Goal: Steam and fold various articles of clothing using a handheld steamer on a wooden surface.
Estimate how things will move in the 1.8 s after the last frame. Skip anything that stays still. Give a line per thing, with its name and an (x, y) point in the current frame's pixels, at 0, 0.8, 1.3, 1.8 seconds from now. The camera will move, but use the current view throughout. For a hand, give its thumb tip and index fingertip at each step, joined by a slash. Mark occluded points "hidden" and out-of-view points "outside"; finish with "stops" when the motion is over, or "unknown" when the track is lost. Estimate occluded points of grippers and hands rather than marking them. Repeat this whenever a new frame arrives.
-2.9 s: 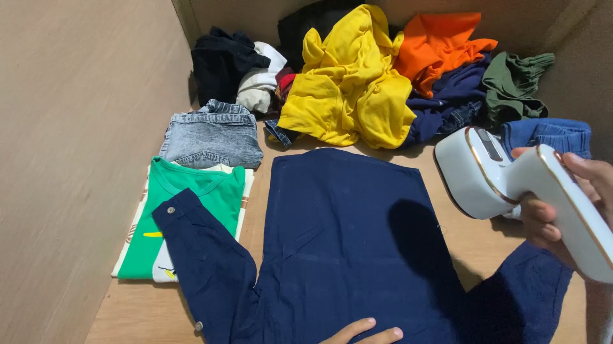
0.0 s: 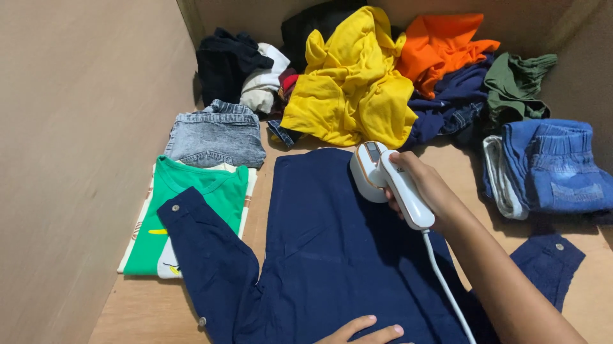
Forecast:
white handheld steamer: (390, 182) (396, 191) (436, 239) (415, 194)
right hand: (395, 158)/(383, 180) (398, 168)/(384, 182) (434, 209)/(420, 227) (418, 171)/(403, 187)

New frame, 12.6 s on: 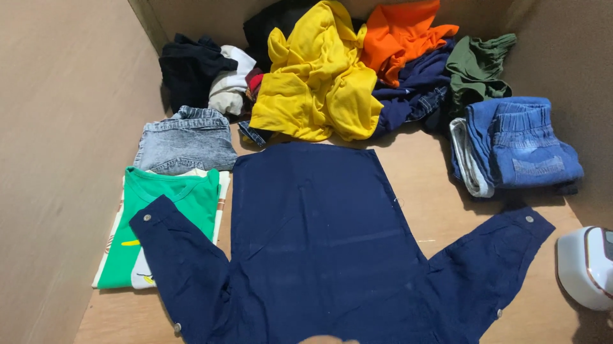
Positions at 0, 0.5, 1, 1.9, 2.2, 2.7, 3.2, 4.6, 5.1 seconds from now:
navy long-sleeved shirt: (321, 258) (321, 258) (321, 258) (326, 269) (327, 267) (325, 272) (313, 271) (298, 280) (299, 275)

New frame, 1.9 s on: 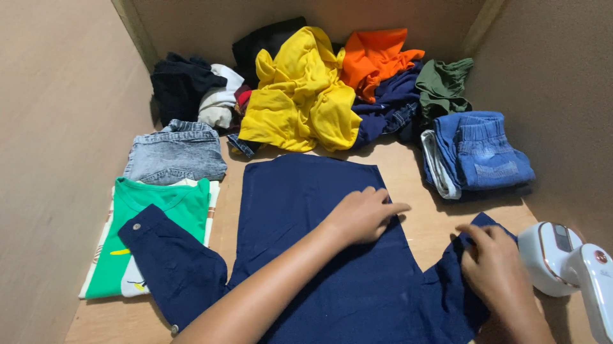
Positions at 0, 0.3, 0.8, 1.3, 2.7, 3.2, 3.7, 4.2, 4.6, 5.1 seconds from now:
navy long-sleeved shirt: (321, 266) (321, 265) (320, 268) (309, 268) (294, 276) (296, 271) (293, 272) (291, 271) (292, 273) (293, 268)
left hand: (387, 223)/(406, 209) (384, 203)/(388, 202) (376, 199)/(383, 198) (372, 199)/(368, 188) (334, 246)/(337, 230) (336, 274)/(343, 254) (327, 293)/(337, 245) (337, 291)/(340, 264) (327, 342)/(331, 278) outside/(299, 267)
right hand: (470, 252)/(460, 229) (464, 244)/(457, 220) (470, 247)/(473, 213) outside/(412, 323) unknown

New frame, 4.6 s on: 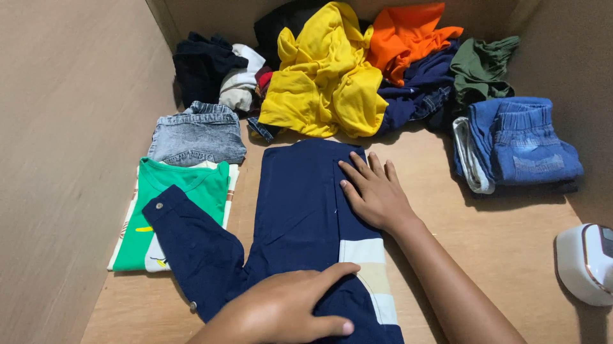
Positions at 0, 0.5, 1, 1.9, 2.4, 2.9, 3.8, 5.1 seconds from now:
left hand: (342, 329)/(348, 266) (296, 343)/(317, 253) (313, 308)/(327, 255) (267, 254)/(261, 244) (253, 304)/(241, 288) (296, 211)/(309, 187) (350, 158)/(338, 142) (347, 168)/(337, 162)
right hand: (344, 185)/(343, 162) (349, 200)/(348, 189) (380, 339)/(367, 305) (367, 332)/(354, 337) (365, 329)/(360, 336) (363, 333)/(352, 325) outside outside

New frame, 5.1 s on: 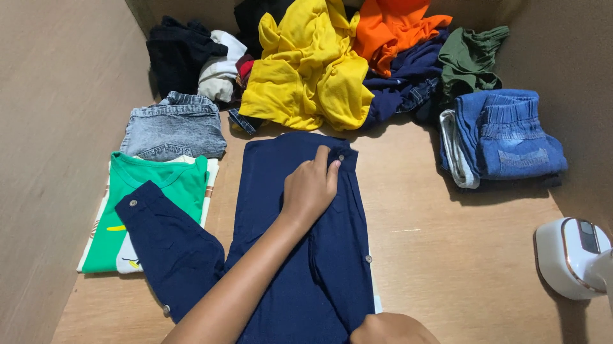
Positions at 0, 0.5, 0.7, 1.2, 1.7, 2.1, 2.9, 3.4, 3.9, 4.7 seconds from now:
navy long-sleeved shirt: (297, 256) (299, 257) (298, 255) (299, 257) (296, 261) (296, 256) (305, 240) (309, 249) (323, 251) (328, 251)
left hand: (337, 165)/(326, 159) (337, 171)/(327, 156) (331, 173)/(339, 159) (339, 197)/(338, 174) (161, 211)/(140, 193) (156, 212)/(109, 175) (300, 313)/(268, 231) (262, 248)/(261, 219) (305, 307)/(295, 235) (326, 302)/(306, 242)

